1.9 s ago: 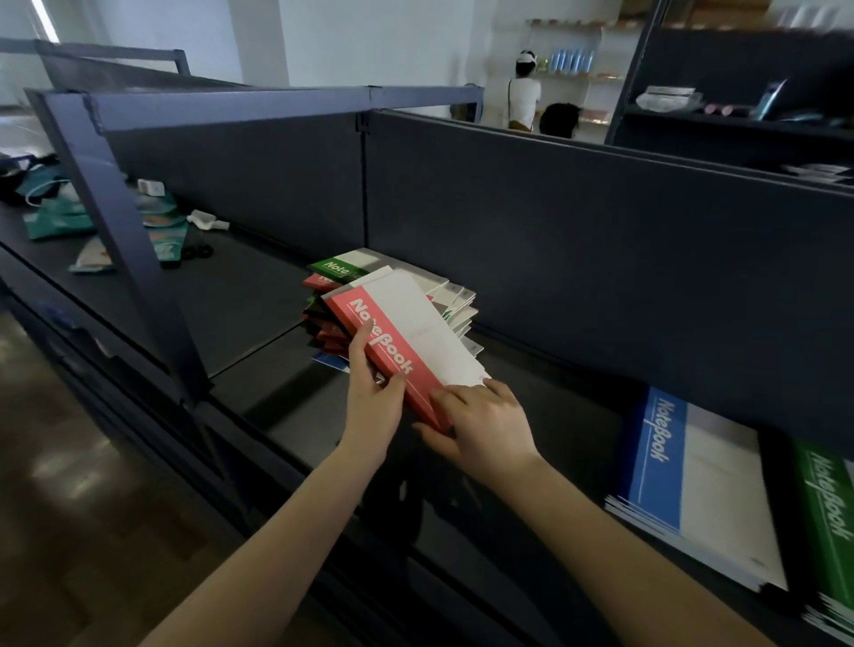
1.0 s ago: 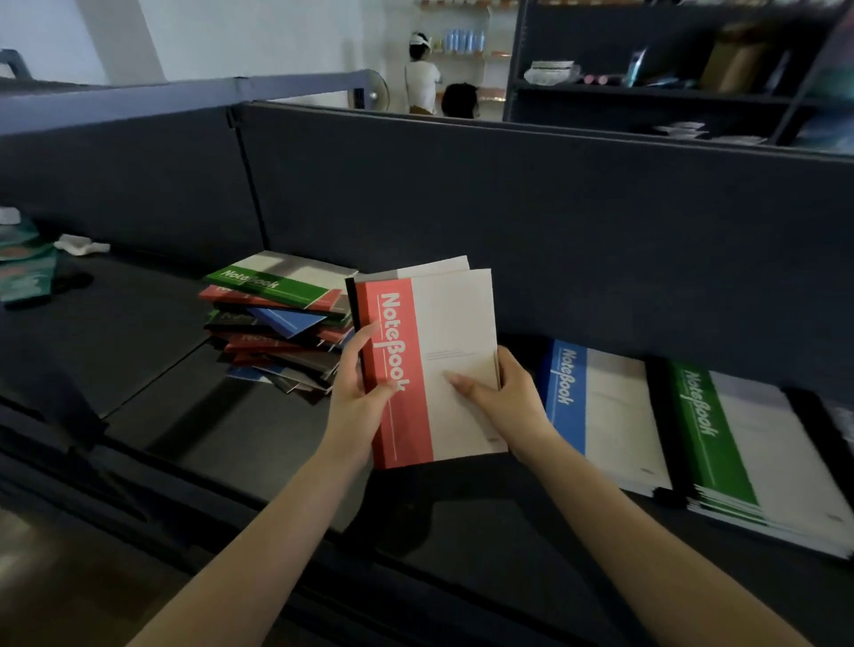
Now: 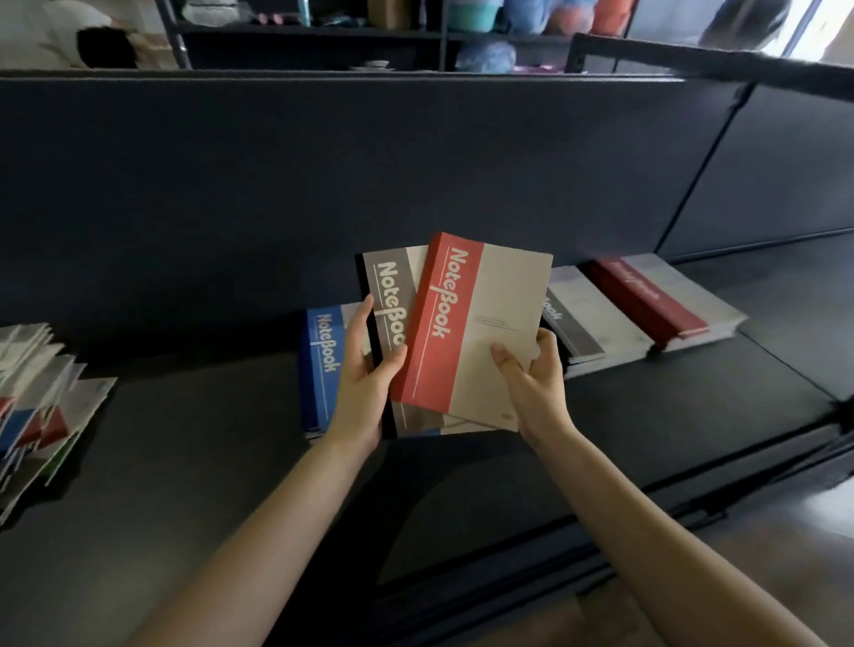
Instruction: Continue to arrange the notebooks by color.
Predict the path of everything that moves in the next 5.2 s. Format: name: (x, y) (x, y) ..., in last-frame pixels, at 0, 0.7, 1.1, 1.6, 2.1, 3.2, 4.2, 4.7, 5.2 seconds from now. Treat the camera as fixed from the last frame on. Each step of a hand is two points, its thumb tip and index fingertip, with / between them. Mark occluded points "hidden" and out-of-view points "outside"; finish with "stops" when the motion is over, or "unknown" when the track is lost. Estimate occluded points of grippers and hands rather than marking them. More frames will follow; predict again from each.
red and white notebook: (474, 331) (646, 280) (700, 276) (656, 296) (641, 297) (659, 294) stops
gray and white notebook: (395, 320) (539, 287) (562, 303) (564, 307) (566, 305) (549, 268) (569, 275) (569, 314) (578, 312)
blue and white notebook: hidden (598, 348) (617, 357) (611, 359) (613, 356) (596, 334) (495, 282) (499, 305) (461, 309)
left hand: (398, 340)/(371, 296) (516, 293)/(498, 244) (550, 298)/(527, 261) (551, 302)/(528, 266) (553, 299)/(529, 265) (536, 268)/(496, 238) (450, 277)/(420, 253) (456, 300)/(428, 280) (419, 308)/(393, 288)
right hand: (493, 342)/(512, 329) (669, 285)/(678, 265) (725, 271)/(724, 248) (685, 289)/(686, 268) (685, 290)/(669, 286) (589, 262)/(590, 248) (602, 263)/(607, 253) (606, 308)/(594, 290) (545, 284)/(536, 266)

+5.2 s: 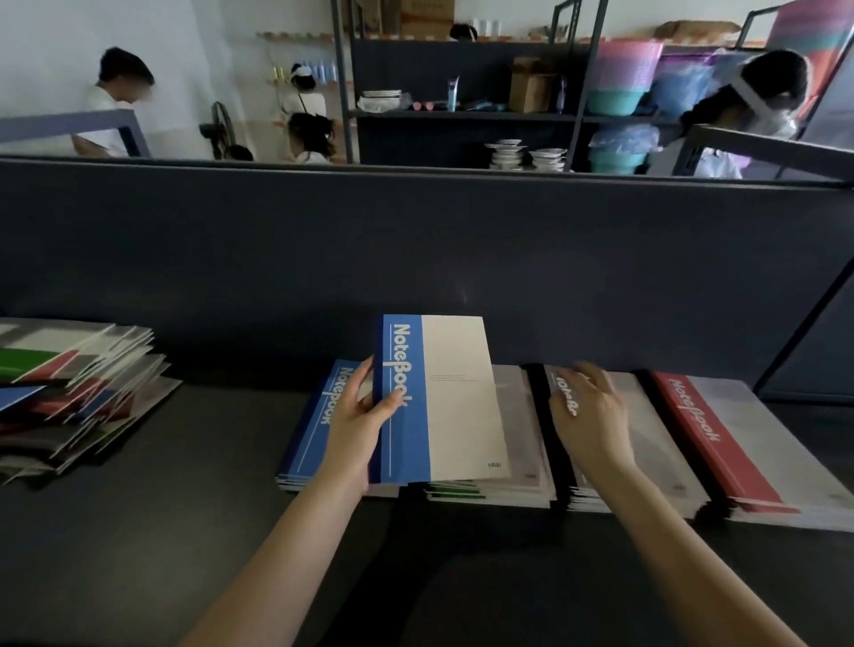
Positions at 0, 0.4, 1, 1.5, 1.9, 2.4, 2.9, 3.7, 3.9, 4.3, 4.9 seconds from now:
blue and white notebook: (438, 399) (368, 405) (362, 418) stops
left hand: (404, 386)/(385, 361) (327, 398)/(308, 367) (341, 480)/(326, 420) (340, 480)/(330, 413) (358, 481)/(335, 384) (480, 492)/(447, 397) (479, 496)/(446, 399) (479, 504)/(451, 393) (542, 485)/(499, 369) (636, 509)/(585, 403) (652, 478)/(594, 381)
right hand: (564, 392)/(561, 369) (395, 398)/(420, 355) (395, 437)/(391, 381) (351, 418)/(373, 390) (381, 408)/(390, 368) (501, 430)/(531, 399) (483, 439)/(511, 403) (503, 431)/(525, 389) (546, 414)/(562, 371) (649, 459)/(672, 422) (647, 468)/(665, 433)

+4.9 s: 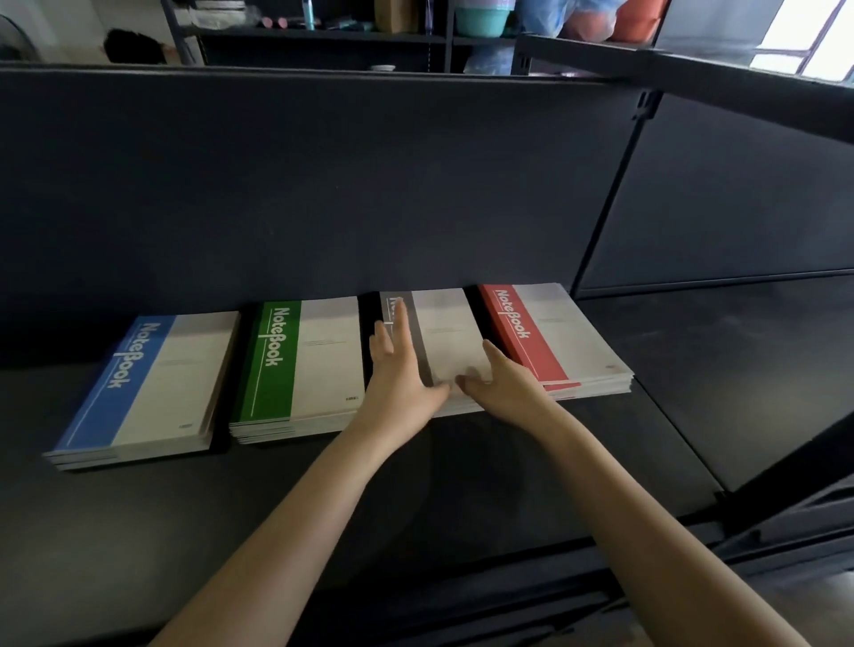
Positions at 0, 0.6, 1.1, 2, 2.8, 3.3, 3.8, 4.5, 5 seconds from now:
left hand: (452, 379)/(393, 297) (557, 403)/(541, 327) (535, 390)/(560, 341) (451, 363)/(445, 313) outside outside outside outside outside
right hand: (454, 372)/(478, 338) (578, 367)/(608, 336) (578, 385)/(615, 347) (526, 351)/(544, 289) outside outside outside outside outside

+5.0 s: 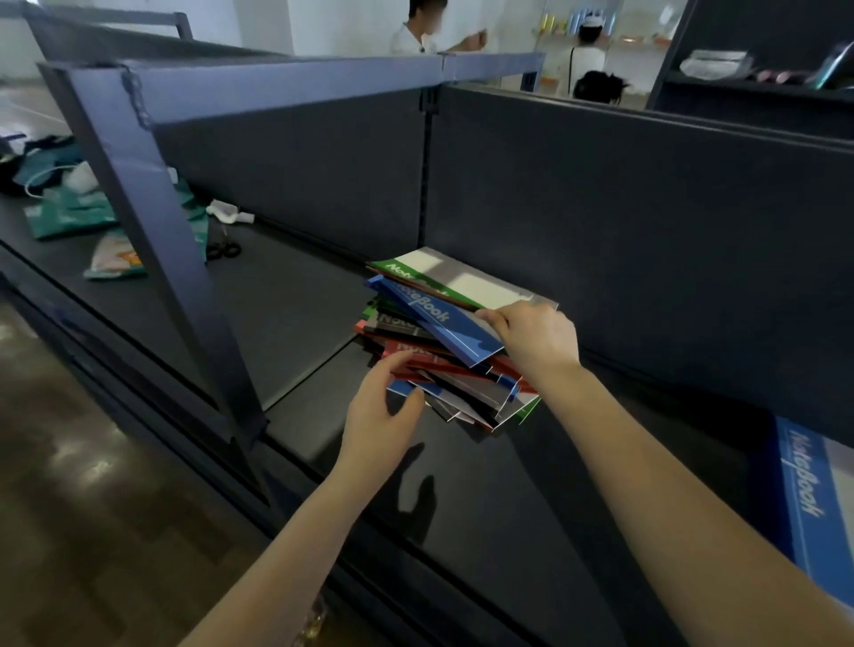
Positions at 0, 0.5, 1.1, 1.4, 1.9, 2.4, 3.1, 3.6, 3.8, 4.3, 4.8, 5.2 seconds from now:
green and white notebook: (454, 284) (457, 325) (446, 360) (510, 395) (693, 426) outside outside outside stops
red and white notebook: (434, 292) (403, 339) (457, 461) (477, 504) (605, 401) (835, 454) outside outside outside outside outside outside
gray and white notebook: hidden hidden (475, 483) (505, 528) (633, 551) outside outside outside outside outside outside outside
left hand: (419, 392)/(421, 352) (430, 346)/(388, 300) (427, 394)/(384, 323) (466, 417)/(448, 334) (615, 438)/(613, 360) (842, 496)/(852, 435) outside outside outside outside outside outside
right hand: (480, 302)/(501, 317) (459, 365)/(489, 387) (482, 408)/(482, 403) (538, 392)/(539, 393) (721, 437)/(751, 425) outside outside outside outside outside outside outside

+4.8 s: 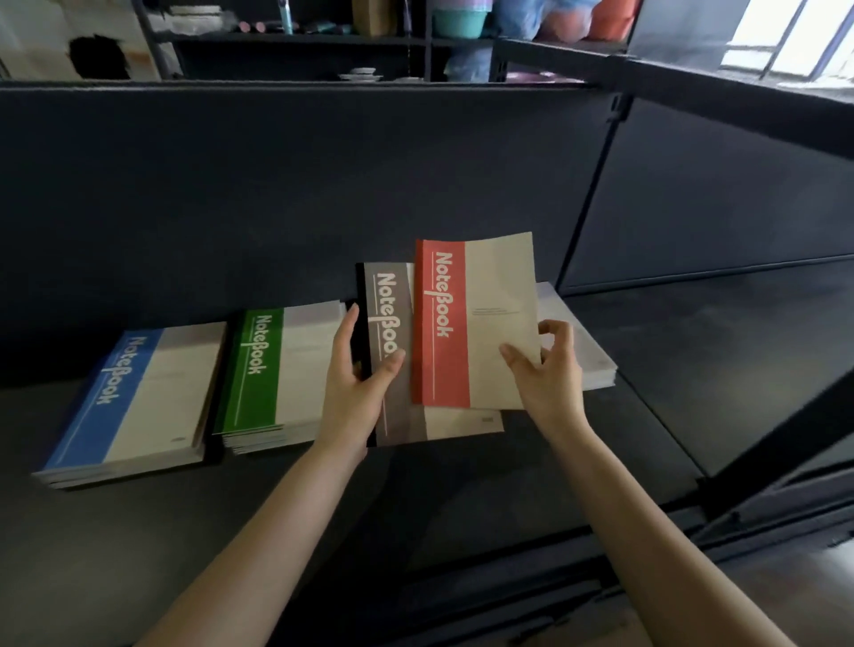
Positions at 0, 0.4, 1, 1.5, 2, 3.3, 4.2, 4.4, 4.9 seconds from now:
red and white notebook: (478, 323) (544, 314) (533, 331) stops
gray and white notebook: (404, 358) (434, 348) (433, 345) (424, 342) stops
left hand: (404, 348)/(358, 305) (404, 341)/(379, 287) (454, 345)/(449, 313) (458, 351)/(437, 319) (457, 351)/(437, 319) outside outside outside outside
right hand: (501, 342)/(529, 328) (578, 319)/(588, 306) (581, 325)/(582, 313) (537, 324)/(563, 327) (535, 326)/(551, 309) (70, 379)/(59, 353) outside outside outside

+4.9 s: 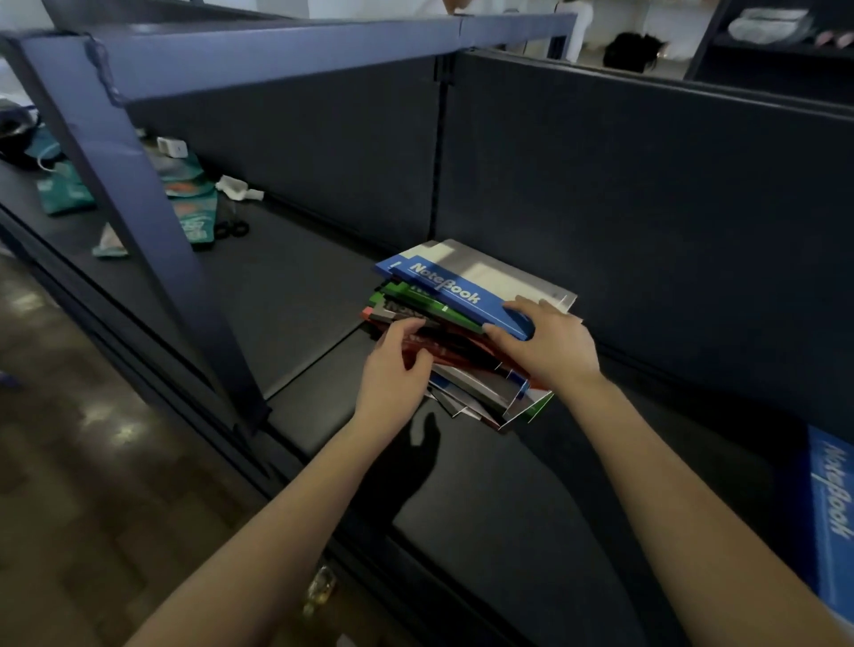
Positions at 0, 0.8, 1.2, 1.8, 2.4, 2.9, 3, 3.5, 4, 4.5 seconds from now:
blue and white notebook: (487, 284) (484, 279) (485, 286) (482, 328) (501, 375) (717, 456) (791, 479) outside outside outside
green and white notebook: (440, 304) (454, 292) (453, 306) (471, 382) (493, 476) (663, 574) (727, 598) outside (772, 496) (765, 521)
green and white notebook: hidden (445, 311) hidden hidden (413, 300) (617, 340) (681, 349) (822, 445) (681, 388) (664, 412)
left hand: (422, 350)/(428, 321) (406, 356)/(412, 325) (423, 358)/(426, 325) (423, 343)/(401, 307) (456, 379)/(448, 319) (627, 440)/(646, 367) (691, 455)/(703, 374) (830, 502)/outside (700, 443)/(701, 375) (682, 466)/(684, 395)
right hand: (487, 323)/(505, 299) (504, 305)/(511, 314) (505, 323)/(511, 314) (466, 369)/(484, 366) (536, 416)/(554, 371) (741, 465)/(768, 443) (816, 489)/(848, 475) outside outside outside

